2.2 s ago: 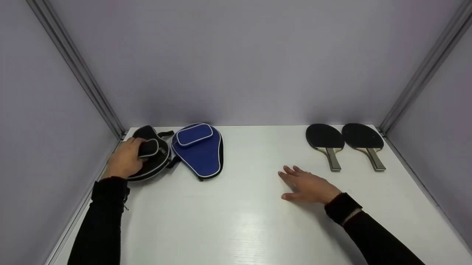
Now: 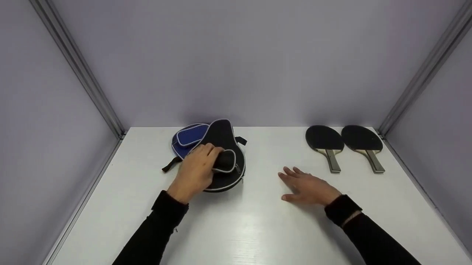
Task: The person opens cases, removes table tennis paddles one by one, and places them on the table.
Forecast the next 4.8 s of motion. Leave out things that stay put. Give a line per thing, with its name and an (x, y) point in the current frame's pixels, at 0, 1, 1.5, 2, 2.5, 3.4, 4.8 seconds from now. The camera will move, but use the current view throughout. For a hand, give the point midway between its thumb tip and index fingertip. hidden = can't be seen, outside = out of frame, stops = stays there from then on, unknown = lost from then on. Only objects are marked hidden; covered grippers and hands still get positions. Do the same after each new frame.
black paddle case: hidden (240, 174) (249, 174) (249, 173) (249, 171) (250, 168) (255, 171)

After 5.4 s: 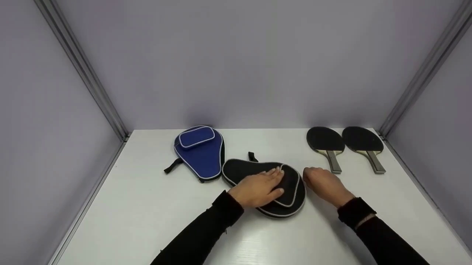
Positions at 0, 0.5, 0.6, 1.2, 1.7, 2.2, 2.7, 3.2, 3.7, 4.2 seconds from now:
black paddle case: (268, 186) (278, 193) (278, 193) (277, 191) (274, 182) (270, 173) (269, 164) (267, 161) stops
left hand: (283, 179) (280, 189) (276, 191) (268, 192) (268, 183) (267, 174) (266, 166) (265, 163) stops
right hand: (307, 179) (305, 174) (306, 174) (307, 175) (309, 175) (310, 173) (306, 173) (298, 177) (288, 181) (286, 175)

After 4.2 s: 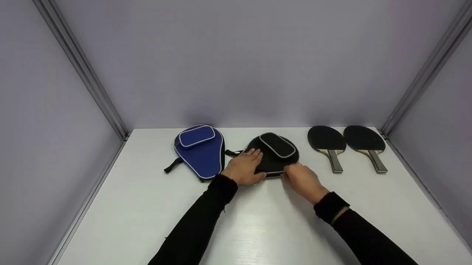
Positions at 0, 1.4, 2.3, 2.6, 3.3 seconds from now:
black paddle case: (265, 158) (262, 174) (262, 171) (261, 169) (255, 163)
left hand: (264, 162) (274, 190) (274, 185) (274, 183) (268, 176)

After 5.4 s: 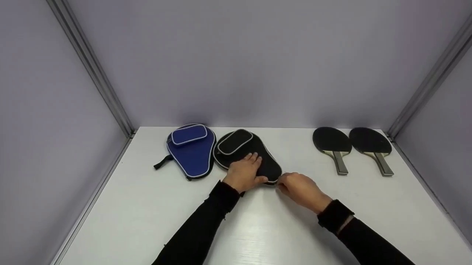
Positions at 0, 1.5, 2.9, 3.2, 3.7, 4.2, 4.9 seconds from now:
black paddle case: (246, 157) (246, 157) (261, 178) stops
left hand: (264, 167) (263, 166) (266, 196) (266, 198) (264, 197) (269, 200) (265, 200)
right hand: (281, 186) (270, 186) (291, 178) stops

